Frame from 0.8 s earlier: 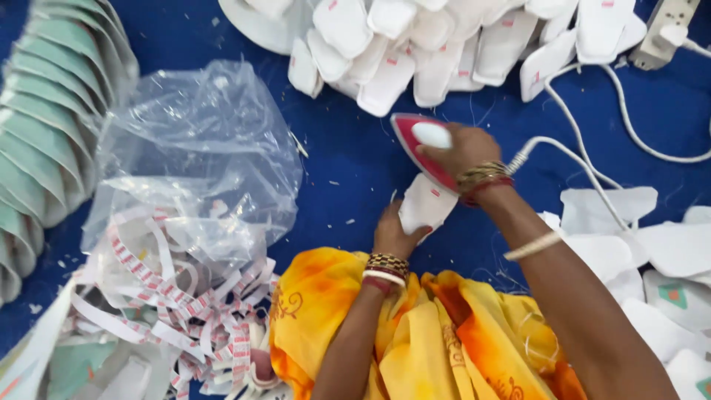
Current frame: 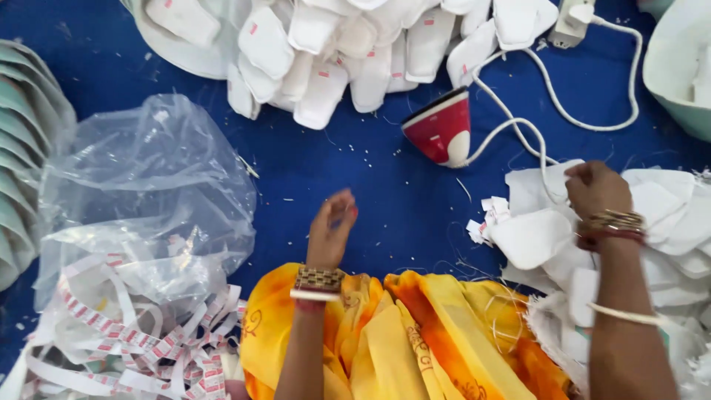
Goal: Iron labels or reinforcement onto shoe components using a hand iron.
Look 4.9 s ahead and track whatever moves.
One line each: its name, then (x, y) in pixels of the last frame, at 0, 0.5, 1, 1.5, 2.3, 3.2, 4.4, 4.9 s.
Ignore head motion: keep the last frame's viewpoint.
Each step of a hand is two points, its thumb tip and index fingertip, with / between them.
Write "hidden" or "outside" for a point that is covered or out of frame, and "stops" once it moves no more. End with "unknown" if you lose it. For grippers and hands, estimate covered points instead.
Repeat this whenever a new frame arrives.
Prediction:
red and white hand iron: (441, 129) (441, 129) (441, 129) (441, 129) (441, 129) (396, 183) (398, 199) (416, 124)
white fabric shoe tongue: (531, 237) (545, 252) (375, 219) (374, 206) (367, 204) (369, 210) (374, 220) (347, 185)
small red-printed white label: hidden hidden hidden (436, 210) (387, 193) hidden hidden (351, 166)
left hand: (355, 209)/(347, 192) (391, 245)/(389, 230) (373, 225)/(367, 213) (376, 228)/(362, 209) (379, 230)/(370, 198) (377, 231)/(368, 199) (385, 235)/(352, 209) (344, 203)/(330, 190)
right hand: (566, 183)/(569, 180) (556, 253)/(578, 234) (464, 230)/(472, 220) (445, 210)/(443, 204) (384, 197)/(392, 187) (362, 197)/(387, 178) (363, 209)/(384, 188) (408, 155)/(424, 138)

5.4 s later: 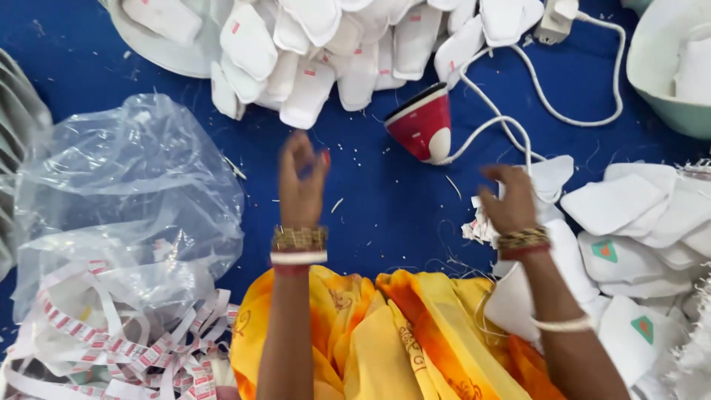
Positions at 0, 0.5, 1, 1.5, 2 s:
white fabric shoe tongue: (611, 203) (570, 241) (362, 221) (365, 212) (368, 208)
small red-printed white label: hidden hidden hidden (483, 220) (368, 197)
left hand: (325, 155)/(304, 136) (374, 239)/(372, 222) (361, 226)/(350, 213) (364, 230)/(353, 210) (371, 236)/(363, 210)
right hand: (481, 195)/(489, 170) (569, 229)/(582, 216) (467, 230)/(470, 219) (488, 220)/(489, 219) (368, 192)/(369, 190)

